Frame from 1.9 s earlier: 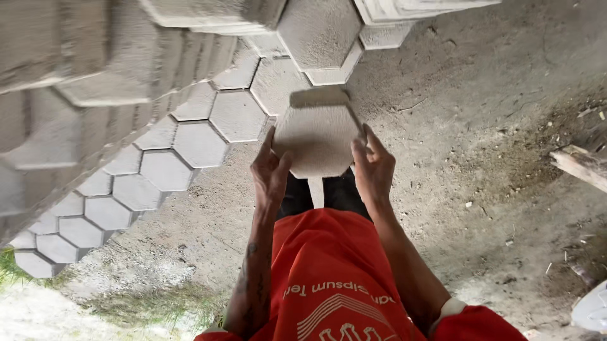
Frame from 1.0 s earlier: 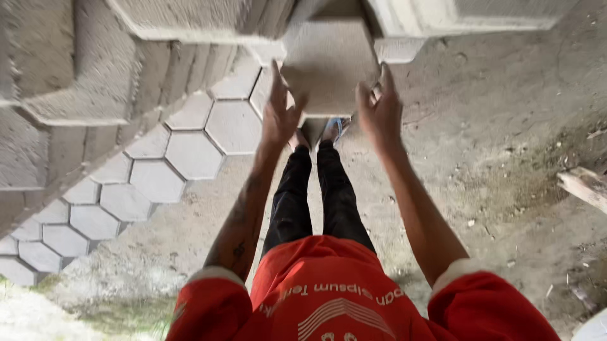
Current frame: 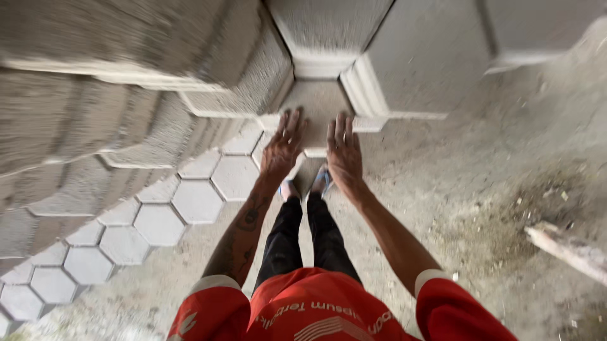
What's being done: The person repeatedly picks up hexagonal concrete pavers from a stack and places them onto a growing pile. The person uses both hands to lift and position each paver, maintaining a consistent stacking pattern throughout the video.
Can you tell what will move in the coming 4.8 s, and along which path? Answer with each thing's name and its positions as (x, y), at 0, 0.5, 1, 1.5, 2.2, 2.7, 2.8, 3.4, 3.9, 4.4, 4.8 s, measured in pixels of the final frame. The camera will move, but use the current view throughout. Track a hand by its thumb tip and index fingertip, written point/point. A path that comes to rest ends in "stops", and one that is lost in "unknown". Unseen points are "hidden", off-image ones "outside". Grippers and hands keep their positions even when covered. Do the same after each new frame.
hexagonal concrete paver: hidden outside outside (125, 14) (139, 24) (308, 212) (321, 209) (321, 150) (321, 151) (320, 132) (319, 112)
left hand: (302, 147)/(307, 122) (281, 185)/(275, 169) (67, 298)/(101, 217) outside (89, 153)/outside (275, 239)/(239, 193) (295, 223)/(266, 186) (302, 155)/(280, 136) (302, 182)/(311, 151) (306, 164)/(307, 137) (304, 151)/(307, 118)
right hand: (329, 148)/(330, 122) (311, 165)/(319, 151) outside (198, 42)/(294, 8) outside (360, 199)/(375, 166) (363, 195)/(373, 176) (347, 143)/(356, 132) (330, 182)/(334, 153) (333, 168)/(330, 136) (335, 156)/(330, 120)

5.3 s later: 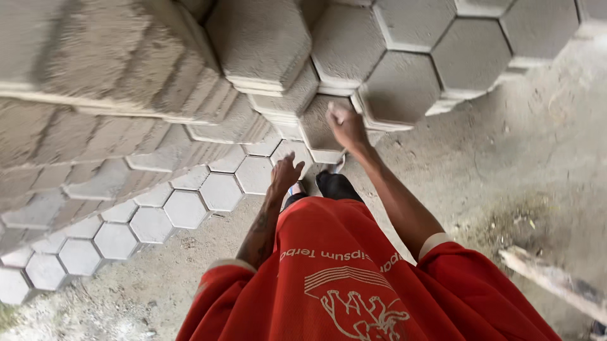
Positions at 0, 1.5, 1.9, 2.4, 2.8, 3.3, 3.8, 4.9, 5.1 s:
hexagonal concrete paver: (257, 36) (291, 105) (332, 156) (334, 143) (336, 147) (342, 126) (333, 131) stops
hexagonal concrete paver: hidden hidden hidden hidden hidden hidden (267, 60) (275, 71) (285, 88)
left hand: (304, 163)/(295, 150) (272, 118)/(247, 96) (316, 163)/(299, 145) (316, 148)/(301, 130) (319, 175)/(326, 153) (323, 159)/(329, 132) (323, 170)/(313, 140) (269, 111)/(272, 114) (262, 113)/(250, 110)
right hand: (329, 114)/(331, 111) (332, 87)/(333, 79) (356, 155)/(365, 149) (350, 151)/(362, 143) (336, 179)/(341, 153) (345, 157)/(348, 132) (336, 136)/(339, 120) (303, 44)/(306, 56) (319, 74)/(330, 81)

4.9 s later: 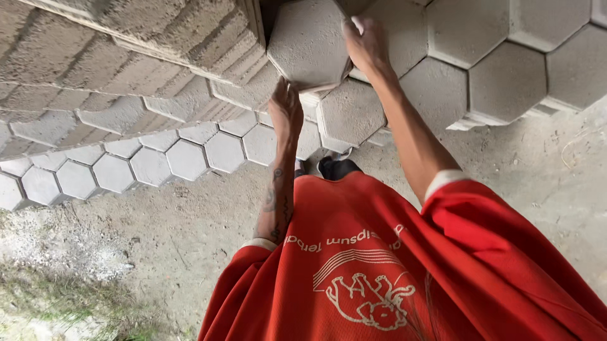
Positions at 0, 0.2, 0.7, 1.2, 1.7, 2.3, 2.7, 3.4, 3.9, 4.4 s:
hexagonal concrete paver: (308, 43) (314, 63) (316, 77) (352, 136) (356, 142) (360, 122) (364, 115) (334, 144) stops
left hand: (292, 84)/(294, 88) (285, 84)/(273, 77) (280, 88)/(276, 73) (323, 132)/(318, 117) (338, 155)/(329, 124) (337, 149)/(348, 127) (339, 145)/(352, 119) (266, 149)/(256, 128) (82, 130)/outside outside
right hand: (344, 22)/(344, 36) (353, 58)/(361, 68) (346, 71)/(350, 70) (377, 142)/(385, 137) (363, 158)/(391, 144) (351, 155)/(367, 136) (353, 150)/(370, 128) (339, 153)/(359, 129) (121, 12)/outside (69, 121)/(144, 101)

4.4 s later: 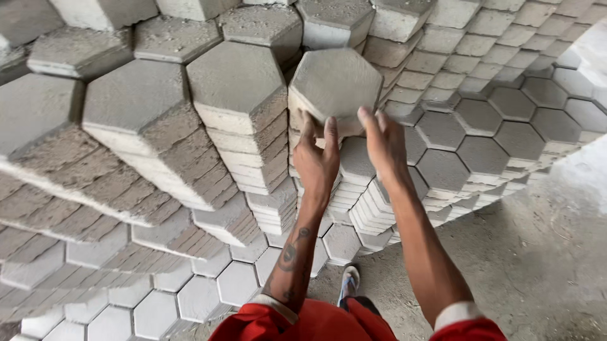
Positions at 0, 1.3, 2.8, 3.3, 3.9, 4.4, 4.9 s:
hexagonal concrete paver: (337, 83) (336, 105) (336, 243) (336, 244) (337, 234) (334, 227) (334, 227)
left hand: (335, 120)/(304, 108) (326, 138)/(307, 124) (329, 230)/(323, 223) (332, 244)/(337, 228) (333, 238)/(338, 221) (331, 257)/(327, 253) (330, 161)/(321, 150)
right hand: (364, 110)/(365, 119) (380, 95)/(389, 74) (351, 235)/(359, 230) (345, 249)/(347, 230) (348, 237)/(349, 218) (349, 239)/(351, 235) (370, 105)/(369, 104)

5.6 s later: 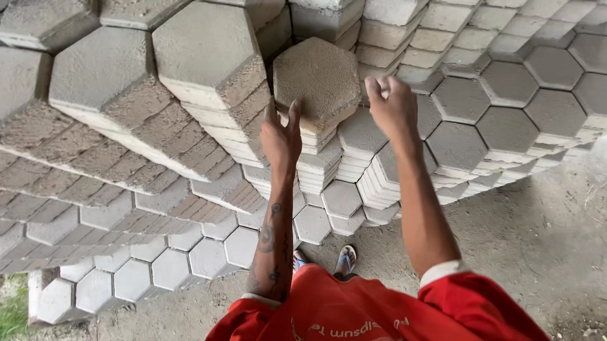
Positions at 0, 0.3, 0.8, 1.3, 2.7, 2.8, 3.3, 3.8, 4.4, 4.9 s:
hexagonal concrete paver: (316, 80) (316, 80) (317, 95) (339, 183) (341, 211) (341, 211) (345, 198) stops
hexagonal concrete paver: hidden hidden hidden hidden hidden hidden hidden (289, 94) (306, 78) (321, 106)
left hand: (298, 101)/(273, 98) (296, 102)/(269, 93) (294, 127)/(268, 106) (313, 195)/(298, 178) (330, 220)/(338, 198) (330, 215)/(338, 198) (334, 204)/(339, 186) (329, 218)/(323, 211) (303, 142)/(293, 132) (300, 122)/(286, 117)
right hand: (368, 81)/(375, 88) (338, 64)/(355, 42) (346, 87)/(357, 63) (365, 186)/(376, 170) (345, 220)/(349, 200) (349, 222)/(349, 201) (356, 207)/(352, 190) (347, 209)/(349, 203) (336, 81)/(337, 87) (364, 109)/(373, 109)

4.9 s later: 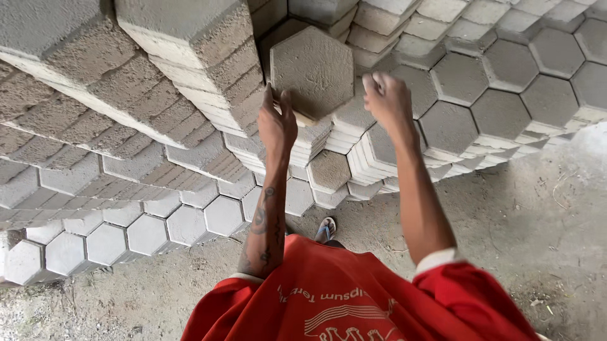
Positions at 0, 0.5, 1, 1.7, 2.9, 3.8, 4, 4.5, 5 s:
hexagonal concrete paver: (312, 72) (312, 84) (331, 177) (329, 181) (334, 163) stops
hexagonal concrete paver: hidden hidden hidden hidden hidden (295, 55) (296, 75) (304, 72) (310, 69)
left hand: (287, 92)/(271, 83) (283, 111)/(267, 96) (311, 164)/(305, 153) (317, 170)/(311, 165) (320, 179)/(325, 162) (262, 183)/(264, 176) (264, 145)/(264, 133) (286, 95)/(266, 92) (302, 93)/(272, 95)
right hand: (361, 81)/(371, 81) (343, 74)/(350, 64) (359, 172)/(368, 165) (346, 170)/(351, 170) (335, 185)/(341, 162) (326, 65)/(326, 76) (318, 103)/(319, 118) (339, 65)/(355, 56) (331, 56)/(337, 44)

